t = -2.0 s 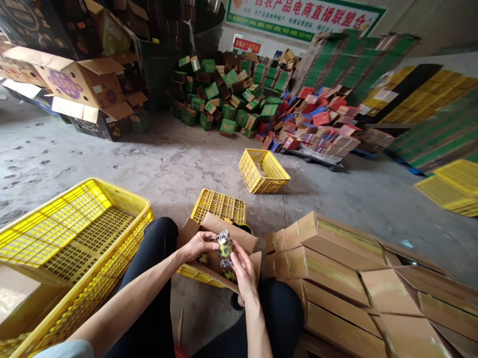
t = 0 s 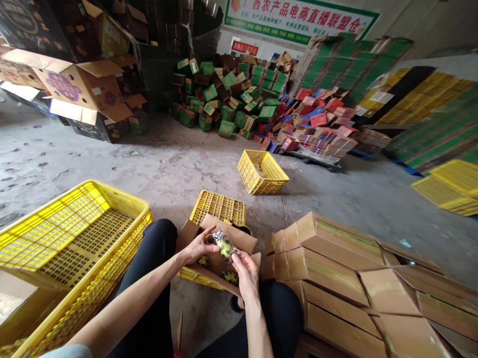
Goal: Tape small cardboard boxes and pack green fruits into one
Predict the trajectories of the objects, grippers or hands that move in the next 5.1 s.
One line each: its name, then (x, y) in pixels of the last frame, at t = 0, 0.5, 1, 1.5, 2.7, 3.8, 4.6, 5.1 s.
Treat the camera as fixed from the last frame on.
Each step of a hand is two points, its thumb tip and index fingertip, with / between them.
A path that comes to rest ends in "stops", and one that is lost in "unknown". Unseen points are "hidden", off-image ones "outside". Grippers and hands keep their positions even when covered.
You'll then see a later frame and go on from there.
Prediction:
left hand: (219, 249)/(217, 225) (220, 249)/(223, 241) (220, 254)/(225, 241) (220, 258)/(225, 241) (217, 243)/(218, 227) (218, 244)/(219, 242) stops
right hand: (233, 253)/(233, 250) (223, 259)/(219, 255) (229, 255)/(230, 243) (226, 257)/(231, 240) (244, 248)/(238, 242) (237, 251)/(233, 246) stops

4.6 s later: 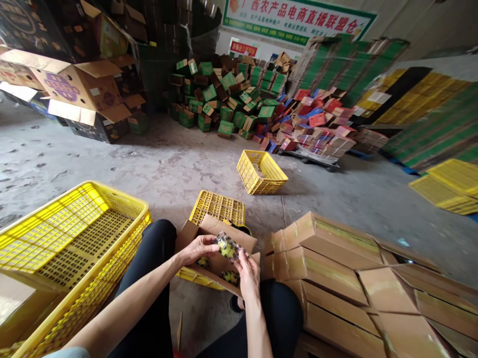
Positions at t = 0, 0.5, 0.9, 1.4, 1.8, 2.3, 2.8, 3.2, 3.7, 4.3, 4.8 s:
green fruit in dotted plastic wrapper: (227, 248) (226, 246) (226, 246) (226, 246) (224, 248) (224, 251) (228, 252) (229, 249) (227, 250) (228, 251) (224, 258)
left hand: (219, 248)/(222, 242) (219, 248)/(220, 243) (219, 250)/(221, 240) (219, 257)/(225, 240) (219, 255)/(223, 242) (219, 252)/(221, 245) (219, 246)/(222, 238) (219, 244)/(219, 249) (217, 242)/(212, 247) (215, 237)/(215, 233) (214, 235)/(215, 231)
right hand: (240, 250)/(236, 247) (239, 251)/(236, 246) (238, 252)/(235, 245) (237, 252)/(239, 243) (231, 252)/(233, 243) (226, 256)/(232, 243) (236, 252)/(240, 241) (236, 256)/(245, 239) (240, 250)/(244, 239) (240, 252)/(237, 249) (230, 255)/(225, 250)

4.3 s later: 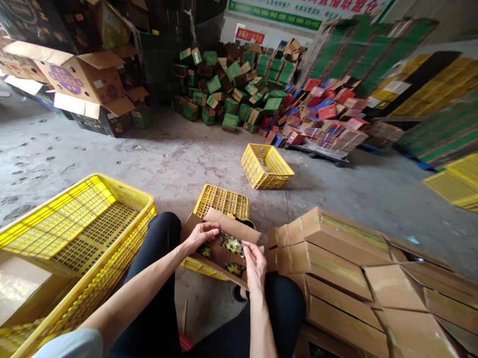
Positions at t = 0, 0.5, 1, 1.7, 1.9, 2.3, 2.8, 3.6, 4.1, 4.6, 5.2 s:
green fruit in dotted plastic wrapper: (206, 253) (206, 253) (208, 244) (224, 246) (225, 244) (229, 243) (231, 241) (233, 241) (230, 241) stops
left hand: (220, 231)/(220, 227) (220, 228)/(220, 225) (218, 227)/(219, 223) (223, 238)/(228, 236) (223, 235)/(225, 236) (223, 232)/(226, 235) (225, 240)/(228, 236) (224, 242)/(227, 231) (221, 236)/(227, 230) (222, 237)/(224, 230) (222, 246)/(227, 228)
right hand: (245, 245)/(242, 242) (235, 248)/(230, 243) (204, 251)/(202, 250) (239, 247)/(237, 239) (236, 245)/(235, 237) (242, 241)/(239, 239) (245, 242)/(242, 240) (238, 246)/(238, 240) (238, 247)/(238, 237) (241, 245)/(245, 231) (237, 246)/(237, 239)

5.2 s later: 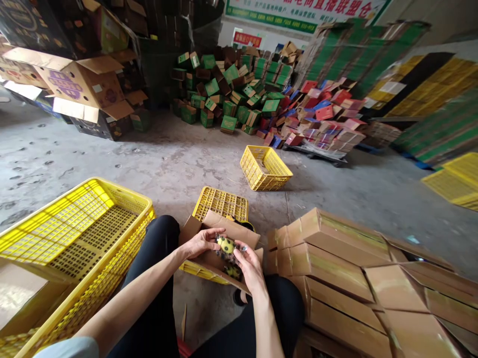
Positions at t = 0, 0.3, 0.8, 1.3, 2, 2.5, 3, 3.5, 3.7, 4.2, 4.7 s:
left hand: (220, 249)/(225, 231) (221, 244)/(224, 236) (219, 235)/(216, 237) (219, 236)/(220, 235) (223, 244)/(227, 240) (223, 256)/(226, 244) (223, 260)/(232, 242) (222, 252)/(225, 238) (221, 252)/(225, 237) (219, 236)/(224, 232) (219, 238)/(221, 228)
right hand: (235, 249)/(235, 241) (234, 249)/(237, 243) (228, 254)/(229, 245) (222, 261)/(222, 245) (237, 247)/(239, 234) (233, 248)/(232, 247) (243, 245)/(243, 245) (239, 246)/(243, 235) (234, 249)/(235, 239) (235, 251)/(235, 246) (238, 248)/(246, 232)

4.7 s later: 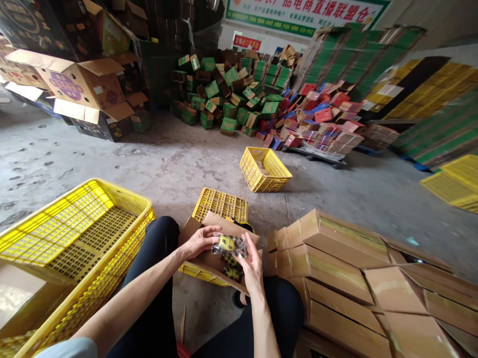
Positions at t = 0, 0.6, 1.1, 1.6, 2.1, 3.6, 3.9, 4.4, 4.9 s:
left hand: (218, 239)/(221, 229) (219, 245)/(223, 230) (221, 250)/(225, 235) (220, 240)/(222, 236) (220, 246)/(222, 225) (220, 241)/(223, 235) (220, 247)/(225, 233) (220, 251)/(225, 233) (222, 246)/(225, 239)
right hand: (238, 249)/(245, 233) (238, 248)/(237, 245) (238, 247)/(237, 244) (233, 250)/(233, 249) (240, 245)/(241, 238) (230, 250)/(231, 243) (232, 250)/(233, 245) (233, 249)/(234, 244) (233, 248)/(234, 239)

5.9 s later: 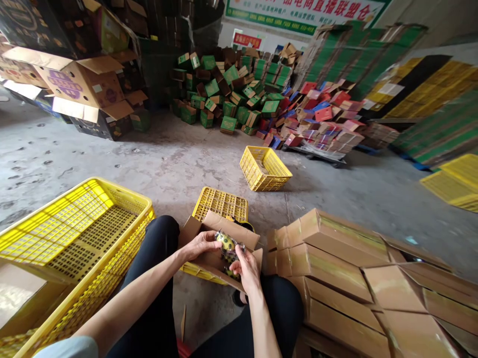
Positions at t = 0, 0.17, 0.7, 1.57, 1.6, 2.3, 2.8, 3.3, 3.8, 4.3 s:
green fruit in dotted plastic wrapper: (227, 244) (226, 243) (226, 247) (224, 247) (224, 249) (217, 257) hidden hidden hidden hidden
green fruit in dotted plastic wrapper: hidden hidden hidden hidden hidden (204, 242) (209, 248) (229, 242) (229, 246) (226, 249)
left hand: (222, 244)/(225, 237) (221, 241)/(223, 238) (221, 239)/(223, 242) (219, 233)/(218, 236) (218, 232)/(218, 233) (208, 216)/(210, 218) (210, 216)/(212, 218) (220, 241)/(226, 238) (223, 248)/(226, 240) (221, 239)/(224, 242)
right hand: (236, 244)/(232, 250) (235, 245)/(230, 252) (236, 246)/(231, 246) (236, 246)/(231, 247) (235, 246)/(231, 247) (220, 249)/(216, 240) (212, 236)/(212, 244) (236, 242)/(237, 239) (237, 242)/(236, 237) (239, 242)/(235, 241)

